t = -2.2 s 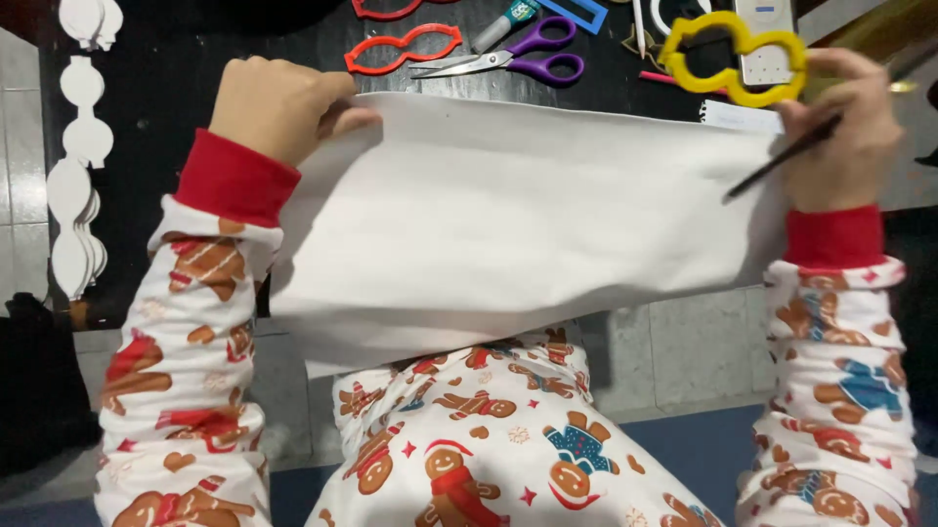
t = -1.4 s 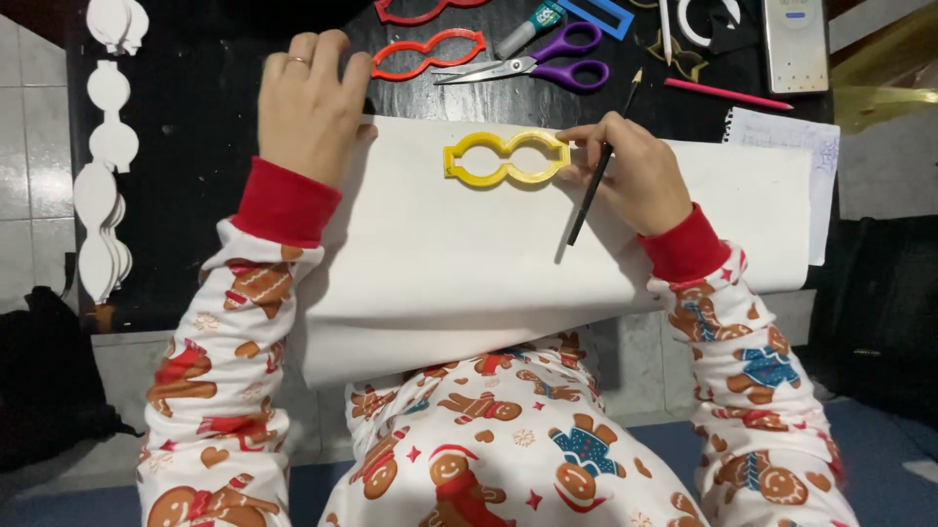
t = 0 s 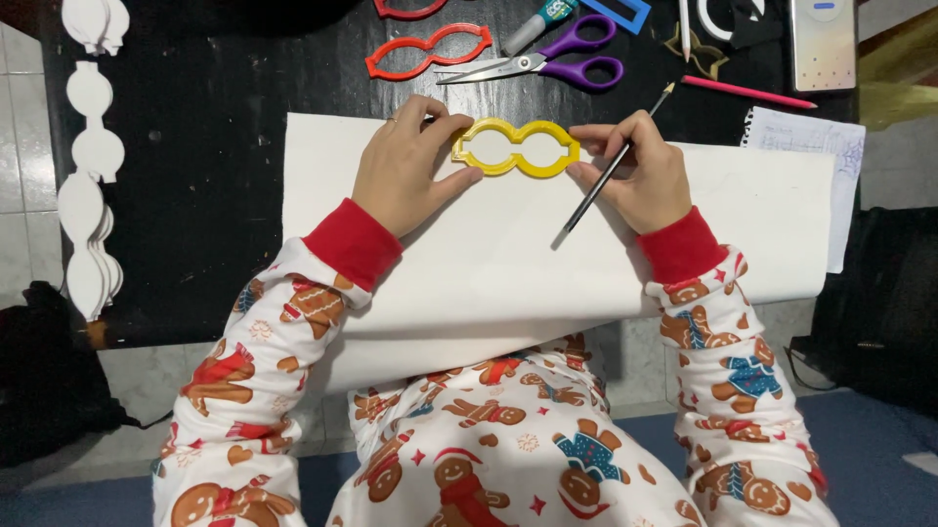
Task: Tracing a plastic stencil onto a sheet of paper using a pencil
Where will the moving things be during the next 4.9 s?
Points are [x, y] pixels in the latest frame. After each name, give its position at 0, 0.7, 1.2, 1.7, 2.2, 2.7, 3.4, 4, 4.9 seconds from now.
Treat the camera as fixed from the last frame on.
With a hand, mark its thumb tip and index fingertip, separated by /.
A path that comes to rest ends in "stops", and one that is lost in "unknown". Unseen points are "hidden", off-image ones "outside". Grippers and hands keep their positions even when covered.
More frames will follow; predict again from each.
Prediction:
yellow plastic stencil: [516, 148] [515, 145] [515, 147] [515, 151] [517, 150] [498, 141] [485, 145] [479, 147] [516, 147]
black pencil: [613, 165] [609, 167] [606, 166] [607, 169] [670, 146] [579, 89] [559, 122] [553, 127] [592, 74]
left hand: [481, 171]/[464, 123] [481, 164]/[466, 116] [482, 168]/[470, 124] [492, 170]/[495, 123] [493, 172]/[494, 121] [495, 169]/[495, 120] [492, 165]/[492, 124] [495, 156]/[492, 126] [495, 170]/[494, 123]
right hand: [569, 168]/[611, 156] [567, 168]/[609, 159] [570, 167]/[605, 161] [570, 167]/[610, 164] [632, 127]/[615, 120] [510, 112]/[512, 119] [493, 131]/[489, 132] [487, 137]/[486, 141] [535, 116]/[538, 126]

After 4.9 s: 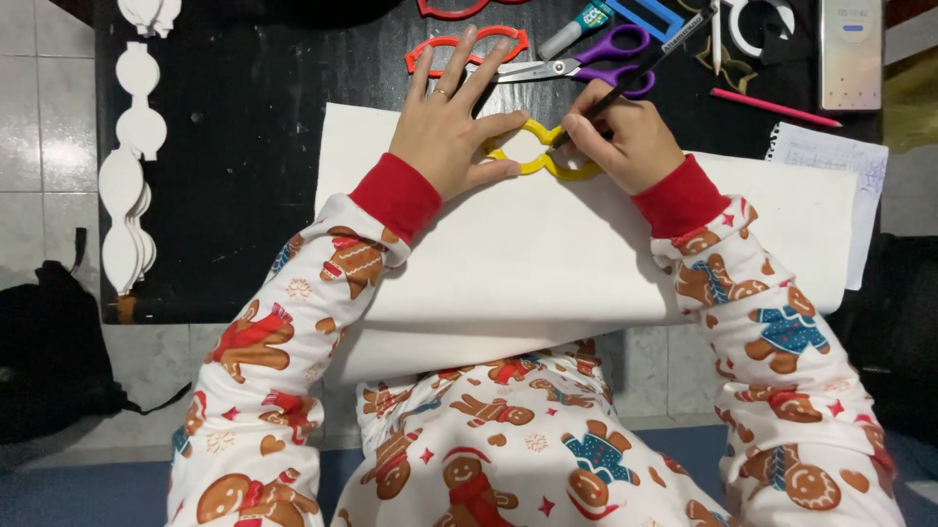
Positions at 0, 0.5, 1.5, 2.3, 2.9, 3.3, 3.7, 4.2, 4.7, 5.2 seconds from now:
yellow plastic stencil: [545, 149] [544, 150] [545, 150] [520, 154] [526, 155] [538, 151] stops
black pencil: [627, 81] [639, 92] [676, 83] [603, 124] [605, 115] [607, 155] [624, 162] [658, 123] [676, 154] [686, 159]
right hand: [568, 119]/[568, 129] [573, 126]/[577, 129] [615, 124]/[617, 145] [533, 134]/[528, 133] [535, 127]/[530, 122] [548, 142]/[554, 142] [558, 149]/[567, 146] [588, 128]/[589, 129] [608, 145]/[612, 148] [623, 150]/[617, 152]

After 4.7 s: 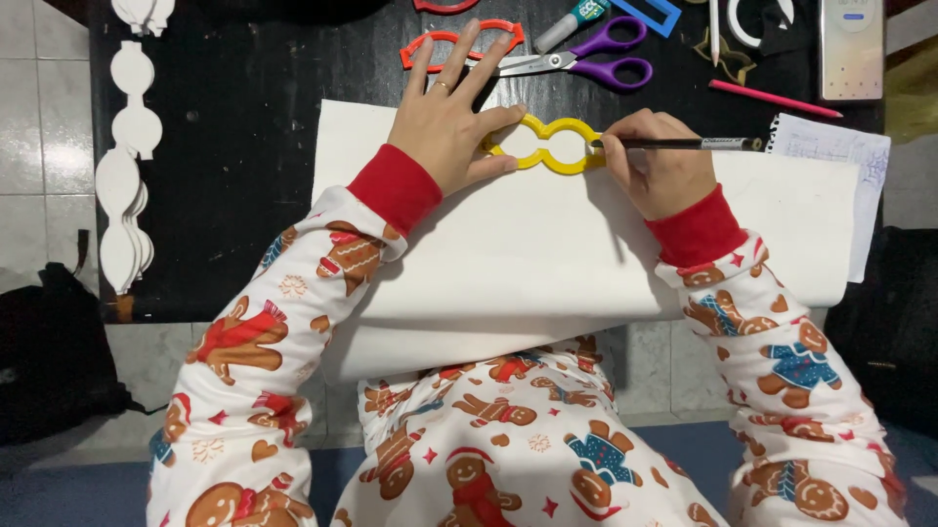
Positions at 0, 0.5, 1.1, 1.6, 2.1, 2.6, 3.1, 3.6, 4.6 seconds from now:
yellow plastic stencil: [542, 143] [544, 143] [434, 130] [437, 128] [435, 130] [434, 129] [434, 131] [435, 132] [401, 131]
black pencil: [676, 143] [686, 148] [590, 161] [534, 153] [536, 152] [535, 153] [532, 153] [543, 143] [464, 96]
left hand: [520, 164]/[524, 115] [524, 169]/[524, 113] [414, 164]/[410, 100] [417, 165]/[411, 101] [413, 164]/[407, 104] [412, 163]/[406, 104] [418, 159]/[411, 101] [423, 157]/[414, 104] [406, 151]/[412, 109]
right hand: [607, 135]/[610, 138] [622, 140]/[616, 142] [550, 155]/[573, 141] [497, 150]/[528, 135] [495, 149]/[527, 133] [495, 149]/[528, 134] [495, 149]/[528, 136] [509, 125]/[507, 94] [397, 113]/[396, 109]

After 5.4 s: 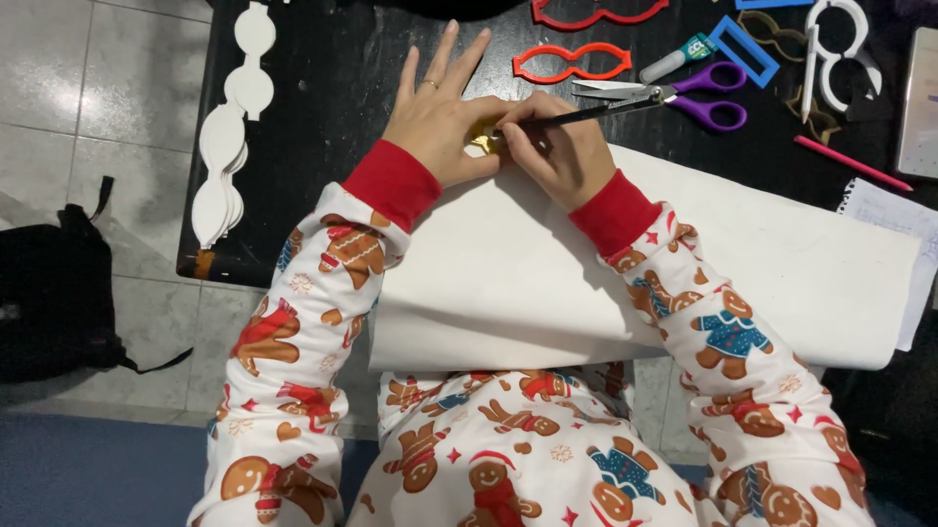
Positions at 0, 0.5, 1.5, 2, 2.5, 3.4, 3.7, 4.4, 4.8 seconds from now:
yellow plastic stencil: [495, 139] [529, 140] [512, 143] [509, 143] [530, 142] stops
black pencil: [579, 116] [605, 74] [594, 107] [589, 113] [603, 155] [648, 117] [656, 125] [671, 144] [669, 139]
right hand: [508, 126]/[506, 129] [542, 121]/[542, 128] [523, 122]/[524, 117] [521, 119]/[519, 115] [556, 147]/[550, 154] [571, 127]/[574, 128] [585, 129]/[589, 126] [604, 144]/[607, 142] [594, 146]/[596, 143]

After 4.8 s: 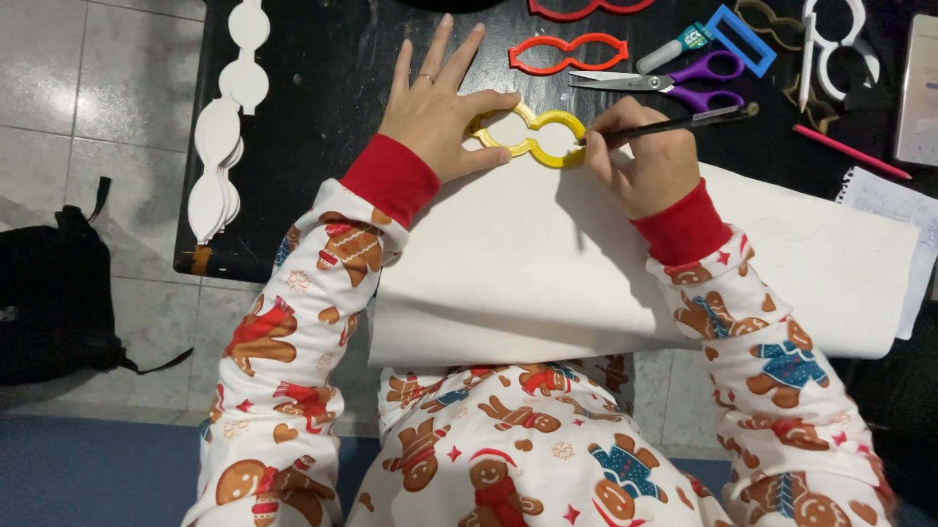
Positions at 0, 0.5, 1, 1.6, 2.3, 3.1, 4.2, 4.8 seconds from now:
yellow plastic stencil: [529, 135] [529, 134] [528, 134] [528, 135] [529, 132] [444, 163] [451, 148] [452, 149]
black pencil: [665, 126] [636, 128] [659, 82] [689, 87] [621, 177] [509, 126] [514, 143] [513, 150]
left hand: [511, 158]/[515, 103] [510, 157]/[515, 103] [509, 156]/[513, 102] [510, 157]/[513, 101] [436, 258]/[433, 218] [441, 245]/[421, 159] [464, 209]/[425, 151] [463, 208]/[424, 153]
right hand: [591, 135]/[592, 132] [561, 134]/[560, 129] [587, 127]/[586, 131] [610, 111]/[599, 117] [586, 157]/[613, 146] [492, 115]/[509, 105] [527, 132]/[515, 123] [530, 134]/[514, 127]

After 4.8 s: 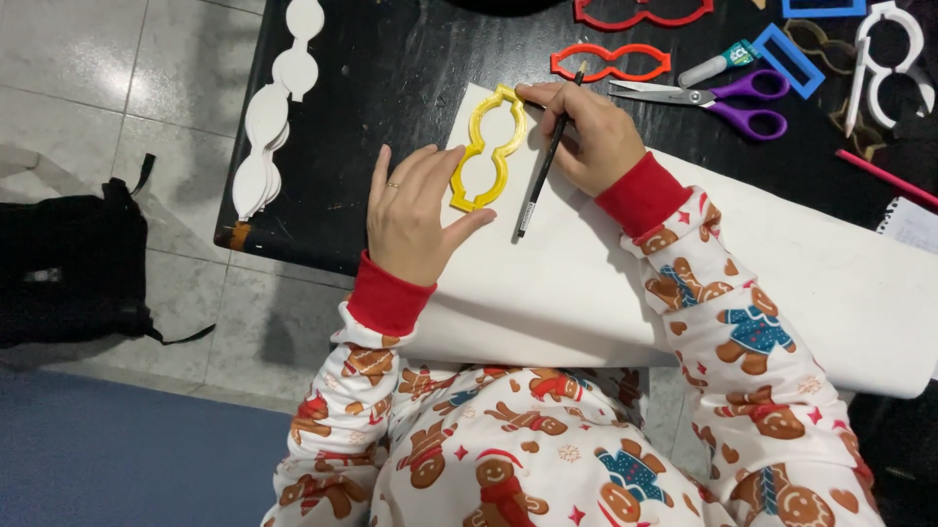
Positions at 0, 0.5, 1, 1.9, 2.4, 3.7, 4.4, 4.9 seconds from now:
black pencil: [548, 155] [547, 152] [547, 151] [544, 153] [544, 154] [638, 41] [599, 75] [594, 78]
left hand: [493, 208]/[461, 152] [495, 205]/[465, 152] [494, 204]/[465, 153] [495, 206]/[464, 177] [490, 209]/[473, 142] [477, 221]/[482, 89] [478, 222]/[482, 97] [478, 221]/[484, 97]
right hand: [567, 141]/[552, 132] [566, 140]/[552, 130] [567, 141]/[550, 133] [560, 138]/[548, 133] [563, 139]/[548, 134] [567, 47]/[533, 65] [533, 82]/[525, 87] [528, 87]/[522, 91]

